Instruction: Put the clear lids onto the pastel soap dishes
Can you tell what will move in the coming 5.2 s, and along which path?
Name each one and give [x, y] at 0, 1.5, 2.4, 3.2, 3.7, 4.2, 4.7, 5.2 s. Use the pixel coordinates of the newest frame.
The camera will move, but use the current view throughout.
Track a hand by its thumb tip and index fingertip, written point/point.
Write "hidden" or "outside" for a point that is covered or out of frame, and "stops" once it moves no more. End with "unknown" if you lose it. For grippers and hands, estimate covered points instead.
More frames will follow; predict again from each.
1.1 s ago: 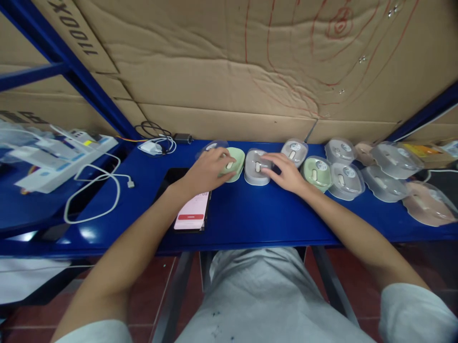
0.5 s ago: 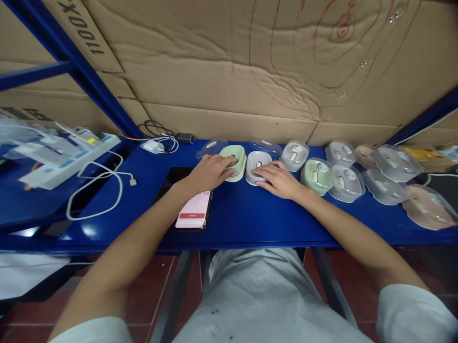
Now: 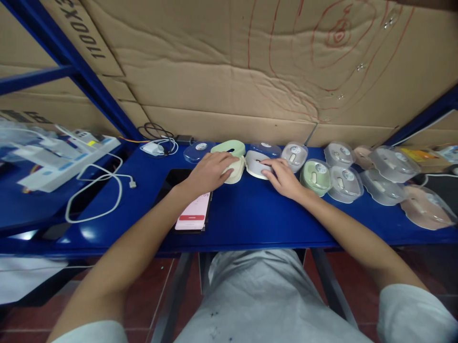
green soap dish tray: [228, 150] [222, 152] [219, 156] stops
lavender soap dish tray: [258, 163] [259, 172] stops
lavender soap dish tray: [294, 156] [281, 160] [270, 148] [254, 145] stops
green soap dish tray: [316, 177] [316, 177] [316, 177] [308, 176] [303, 176] [303, 170] [304, 166] [304, 164]
left hand: [232, 170]/[239, 162] [241, 182]/[243, 181] [240, 184]/[242, 183] [237, 183]/[241, 179] stops
right hand: [263, 172]/[258, 164] [291, 154]/[287, 150] [274, 164]/[265, 156] [300, 180]/[294, 155] [293, 174]/[296, 177] [300, 183]/[303, 186] [302, 187]/[287, 177] [298, 175]/[286, 163]

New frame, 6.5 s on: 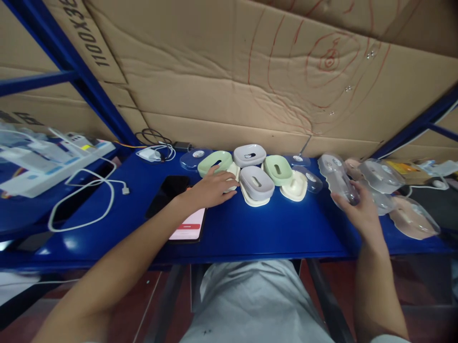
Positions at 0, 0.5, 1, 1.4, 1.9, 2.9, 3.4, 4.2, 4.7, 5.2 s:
lavender soap dish tray: [342, 186] [237, 156] [226, 150] [224, 150] [231, 146] [250, 148] stops
lavender soap dish tray: [329, 165] [329, 165] [329, 165] [329, 165] [329, 165] [329, 165] [309, 164] [237, 162] [232, 163] [232, 158]
clear lid: [345, 184] [239, 156] [256, 139] [257, 152] hidden hidden hidden hidden hidden hidden
clear lid: [334, 163] [334, 163] [334, 163] [334, 163] [334, 163] hidden hidden [237, 156] [280, 145] hidden
left hand: [235, 190]/[238, 188] [237, 172]/[230, 142] [226, 155]/[208, 138] [224, 157]/[202, 143] [227, 158]/[213, 140] [227, 168]/[215, 148] [224, 160]/[219, 154] [238, 175]/[235, 145] [232, 167]/[226, 142] [229, 162]/[221, 139]
right hand: [331, 194]/[346, 177] [241, 183]/[234, 156] [250, 146]/[251, 137] [265, 162]/[260, 149] [244, 160]/[235, 158] unknown

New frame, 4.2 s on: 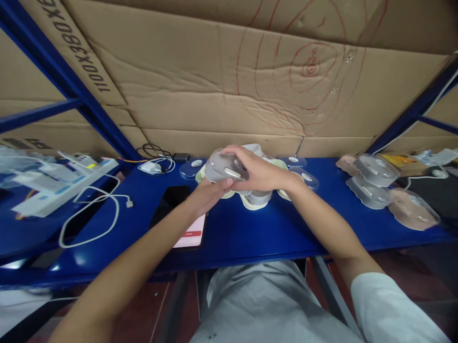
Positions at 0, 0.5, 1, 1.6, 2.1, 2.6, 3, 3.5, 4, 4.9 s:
lavender soap dish tray: [225, 170] [223, 170] [223, 166] [247, 141] [263, 149] stops
lavender soap dish tray: [376, 171] [376, 171] [376, 171] [376, 171] [376, 171] [370, 163] [315, 149] [243, 180] [239, 175] [256, 170]
cream soap dish base: hidden hidden hidden [204, 155] [211, 163] [213, 162] [202, 166] stops
clear lid: [227, 164] [271, 149] hidden hidden hidden hidden hidden hidden hidden hidden
clear lid: [379, 167] [379, 167] [379, 167] [379, 167] [379, 167] [373, 160] [317, 145] [254, 169] [293, 160] [294, 162]
left hand: [232, 181]/[229, 152] [226, 174]/[221, 150] [223, 169]/[215, 148] [207, 157]/[189, 143] [214, 165]/[203, 155] [227, 174]/[222, 164] [241, 186]/[232, 157] [245, 195]/[235, 157] [236, 182]/[225, 154] [243, 193]/[237, 157]
right hand: [232, 185]/[221, 152] [265, 157]/[264, 142] [234, 180]/[225, 166] [252, 148]/[248, 146] [287, 135]/[285, 129] [361, 169]/[375, 159] [316, 164]/[323, 142] [269, 187]/[265, 160] [296, 163]/[302, 158] [274, 187]/[266, 179]

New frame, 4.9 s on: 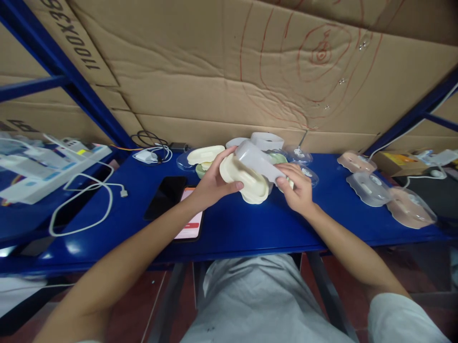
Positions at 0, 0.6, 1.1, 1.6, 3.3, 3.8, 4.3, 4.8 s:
lavender soap dish tray: [259, 162] [304, 148] [303, 150] [303, 150] [303, 150] hidden hidden hidden
lavender soap dish tray: [369, 189] [369, 189] [369, 189] [369, 189] hidden [253, 155] [205, 132] [217, 144]
cream soap dish base: [243, 177] [239, 172] [241, 174] [273, 150] [301, 148] stops
clear lid: [372, 185] [372, 185] [372, 185] [372, 185] hidden [244, 150] [267, 131] [269, 135]
left hand: [244, 186]/[238, 148] [238, 177]/[232, 148] [240, 179]/[233, 151] [243, 182]/[236, 151] [244, 182]/[244, 161] [243, 183]/[247, 159] [199, 137]/[205, 143] [215, 148]/[220, 146]
right hand: [276, 181]/[268, 172] [307, 151]/[307, 153] [289, 169]/[285, 152] [284, 171]/[281, 162] unknown

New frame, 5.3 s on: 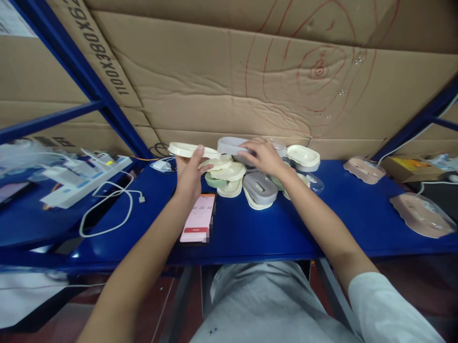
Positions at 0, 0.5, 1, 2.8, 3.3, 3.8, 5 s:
lavender soap dish tray: [235, 146] [226, 150] [214, 155] stops
pink soap dish tray: [364, 171] [364, 171] [364, 171] hidden [224, 166] [209, 160] [244, 129]
cream soap dish base: [194, 151] [205, 152] [224, 152] [232, 148] stops
clear lid: [366, 167] [366, 167] [366, 167] hidden [222, 153] [239, 141] hidden
left hand: [204, 146]/[194, 147] [207, 147]/[204, 147] [203, 148]/[193, 147] [241, 172]/[241, 169] [212, 153]/[212, 142] [192, 144]/[196, 148] [191, 141]/[195, 145]
right hand: [238, 153]/[236, 150] [227, 162]/[221, 147] [235, 158]/[232, 155] unknown

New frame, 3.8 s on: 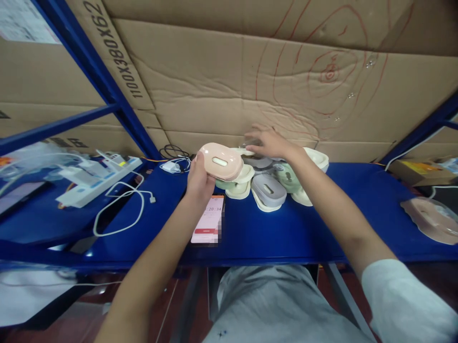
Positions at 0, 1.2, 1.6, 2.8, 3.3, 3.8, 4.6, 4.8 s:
pink soap dish tray: [220, 162] [256, 132] [259, 143] [267, 143] stops
pink soap dish tray: [432, 220] [432, 220] [432, 220] [432, 220] [404, 212] [383, 205] [242, 160] [213, 151]
cream soap dish base: hidden [217, 153] [223, 155] [242, 152] stops
clear lid: [436, 215] [436, 215] [436, 215] [436, 215] [415, 208] [398, 201] [266, 184] [264, 183]
left hand: [204, 146]/[207, 149] [205, 143]/[207, 146] [216, 146]/[210, 150] [238, 162]/[233, 154] [246, 170]/[243, 160] [252, 178]/[253, 165] unknown
right hand: [245, 150]/[242, 138] [251, 139]/[247, 134] [253, 142]/[248, 137] unknown

